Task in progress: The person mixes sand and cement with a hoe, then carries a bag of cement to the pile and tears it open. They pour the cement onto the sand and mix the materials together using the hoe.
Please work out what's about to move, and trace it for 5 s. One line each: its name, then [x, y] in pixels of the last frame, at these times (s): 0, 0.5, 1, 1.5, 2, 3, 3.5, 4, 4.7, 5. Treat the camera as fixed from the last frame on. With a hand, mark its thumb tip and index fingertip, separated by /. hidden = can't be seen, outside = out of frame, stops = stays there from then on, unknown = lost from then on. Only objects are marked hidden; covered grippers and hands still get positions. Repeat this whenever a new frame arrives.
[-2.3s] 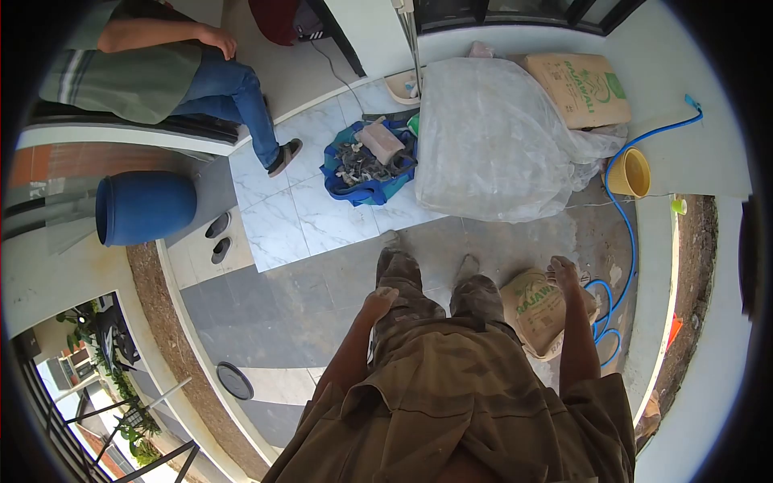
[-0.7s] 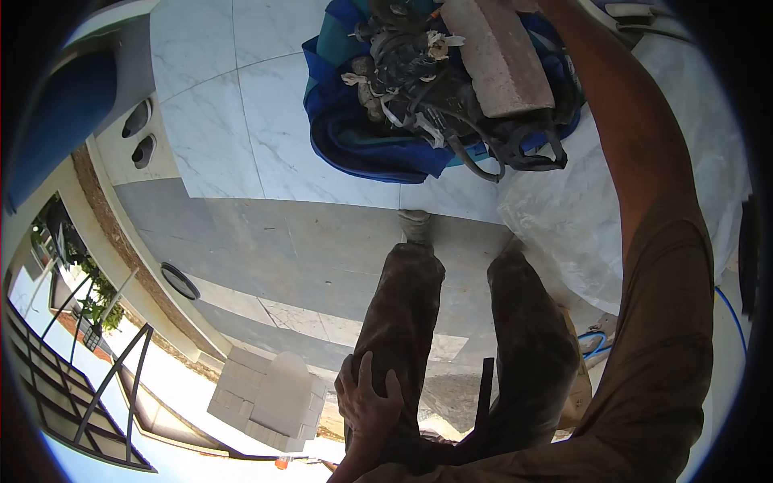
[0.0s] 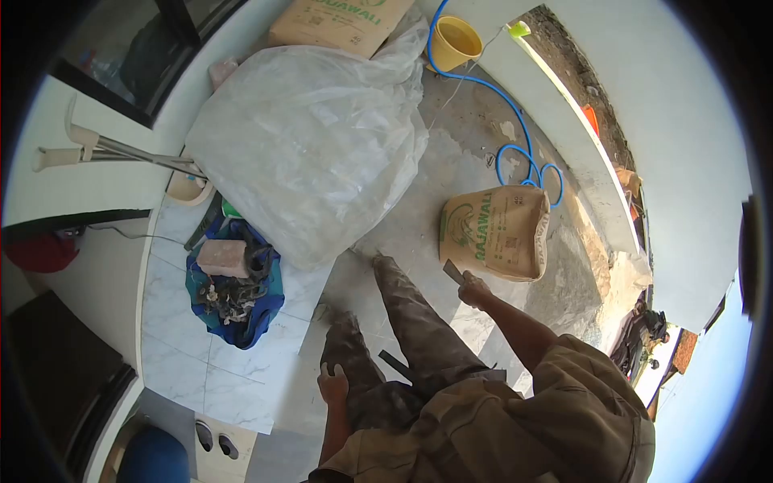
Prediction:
brown paper cement bag: [495, 233] [495, 233] [495, 233] [495, 233] [500, 232] [495, 245] [533, 283] stops
small metal scraper: [458, 275] [540, 379] [601, 350] [598, 335] [564, 287] [548, 311] [589, 338] [568, 328] [587, 304] [578, 289]
left hand: [336, 367]/[324, 364] [342, 346]/[337, 346] [553, 285]/[542, 281] [526, 239]/[515, 237] [555, 198]/[543, 192] [545, 228]/[541, 230] [570, 261]/[566, 265] [562, 273]/[557, 277] [565, 275]/[559, 277] [559, 274]/[554, 273]
right hand: [460, 287]/[461, 281] [514, 379]/[510, 381] [571, 342]/[566, 345] [570, 329]/[566, 331] [544, 270]/[532, 275] [531, 296]/[527, 297] [571, 327]/[563, 330] [555, 324]/[549, 326] [569, 305]/[565, 301] [564, 288]/[558, 282]

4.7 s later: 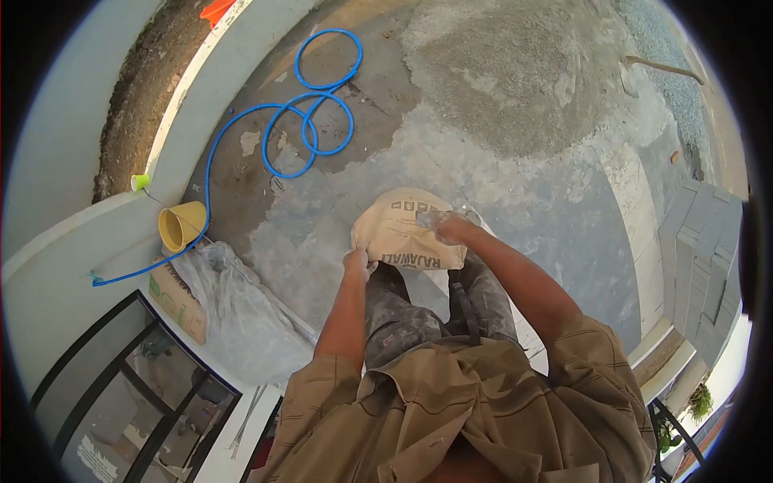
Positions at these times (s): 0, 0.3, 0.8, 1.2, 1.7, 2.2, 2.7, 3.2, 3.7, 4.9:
brown paper cement bag: [407, 229] [407, 226] [404, 232] [401, 232] [398, 235] [402, 233] [417, 241] [448, 254] [443, 294] [421, 246]
small metal scraper: [436, 220] [392, 239] [433, 228] [424, 221] [441, 227] [449, 224] [489, 229] [566, 362] [546, 375] [574, 367]
torn strip of brown bag paper: hidden hidden hidden hidden hidden hidden hidden [402, 287] [322, 289] [310, 219]
left hand: [365, 239]/[368, 245] [364, 243]/[363, 246] [373, 239]/[364, 236] [405, 252]/[402, 252] [421, 262]/[419, 260] [445, 258]/[437, 252] [472, 275]/[455, 265] [399, 295]/[395, 290] [274, 282]/[272, 274] [355, 252]/[323, 245]
right hand: [435, 229]/[433, 220] [390, 240]/[387, 232] [435, 239]/[433, 233] [417, 232]/[421, 222] [434, 229]/[436, 216] [445, 237]/[451, 226] [476, 235]/[487, 225] [566, 350]/[564, 352] [545, 368]/[544, 370] [578, 356]/[576, 359]

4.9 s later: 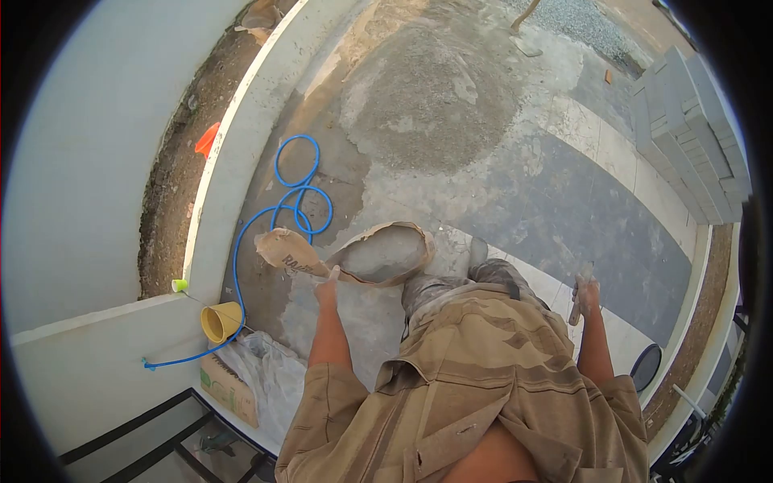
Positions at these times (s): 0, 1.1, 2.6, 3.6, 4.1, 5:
small metal scraper: [581, 290] [540, 327] hidden hidden hidden hidden
torn strip of brown bag paper: [292, 254] [118, 158] [671, 106] hidden hidden hidden
left hand: [329, 268]/[310, 275] [159, 201]/[164, 197] [659, 113]/[652, 111] [598, 51]/[595, 56] [604, 53]/[602, 57] [597, 80]/[595, 82]
right hand: [577, 276]/[577, 281] [539, 321]/[538, 323] [664, 102]/[660, 108] unknown

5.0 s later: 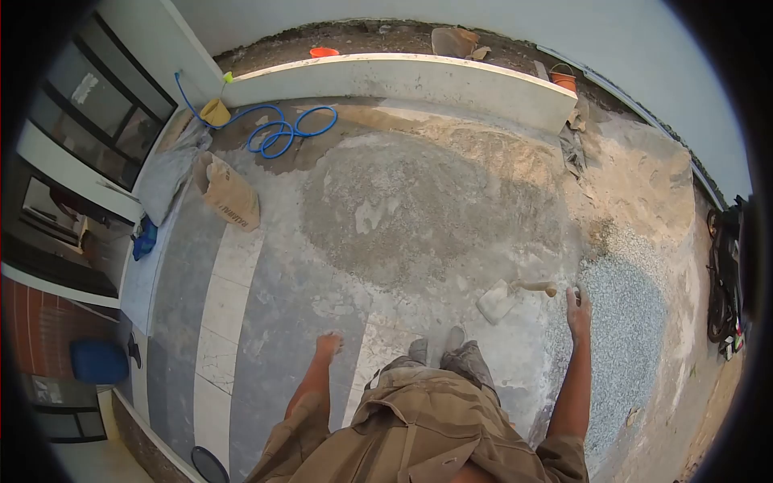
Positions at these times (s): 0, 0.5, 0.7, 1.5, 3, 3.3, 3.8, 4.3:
hoe with wooden handle: [531, 287] [521, 294] [519, 299] [298, 268] [222, 201] [227, 213] [218, 218] [215, 226]
left hand: [340, 335]/[342, 335] [367, 397]/[369, 398] [360, 383]/[363, 384] [247, 276]/[267, 282] [189, 163]/[188, 166] [202, 166]/[201, 170] [196, 164]/[197, 172] [204, 172]/[204, 175]
right hand: [570, 293]/[578, 285] [535, 289]/[531, 292] [524, 294]/[522, 295] [278, 254]/[273, 237] [245, 187]/[245, 186] [233, 231]/[239, 229] [223, 245]/[232, 246] [219, 261]/[227, 265]

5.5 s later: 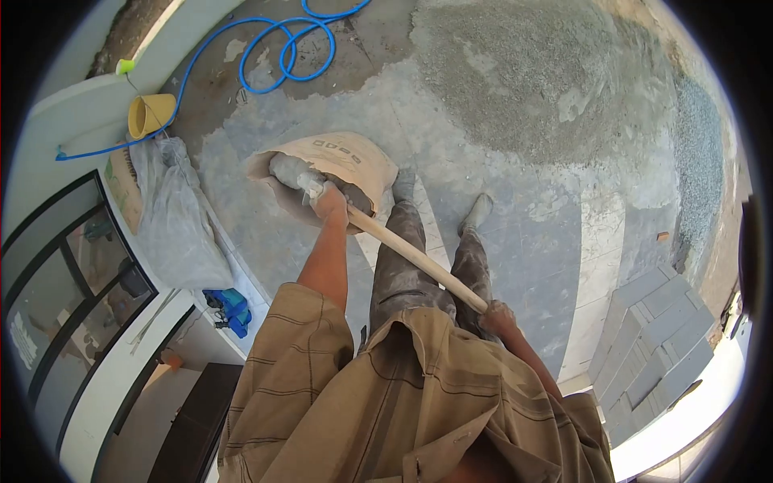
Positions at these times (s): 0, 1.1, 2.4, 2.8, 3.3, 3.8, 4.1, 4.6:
hoe with wooden handle: [399, 245] [366, 303] [165, 353] [149, 342] [139, 367] [141, 422] outside hidden
left hand: [329, 184]/[329, 187] [345, 226]/[349, 232] [181, 366]/[175, 359] [173, 355]/[168, 353] [159, 377]/[147, 370] [133, 425]/[124, 419] unknown
right hand: [480, 318]/[490, 307] [421, 419]/[432, 393] outside/[269, 444] [375, 399]/[382, 377] [377, 393]/[386, 375] [398, 391]/[402, 380] [439, 378]/[437, 372] [557, 383]/[553, 378]

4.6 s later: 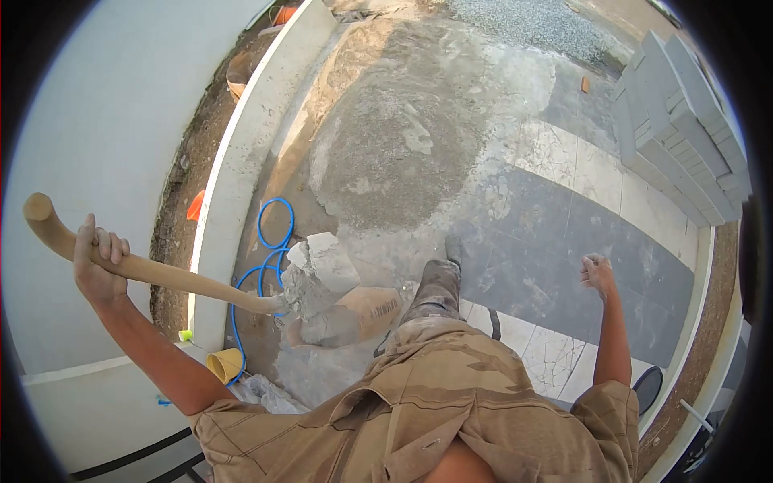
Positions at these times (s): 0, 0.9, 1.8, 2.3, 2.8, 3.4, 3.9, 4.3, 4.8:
hoe with wooden handle: [175, 279] outside outside outside outside outside outside outside outside
left hand: [87, 222]/[91, 243] outside outside outside outside [377, 22]/[379, 20] [381, 9]/[384, 9] [449, 59]/[451, 64] [486, 48]/[488, 56]
right hand: [587, 261]/[584, 264] [590, 67]/[590, 71] outside outside outside outside/[373, 1] outside outside outside

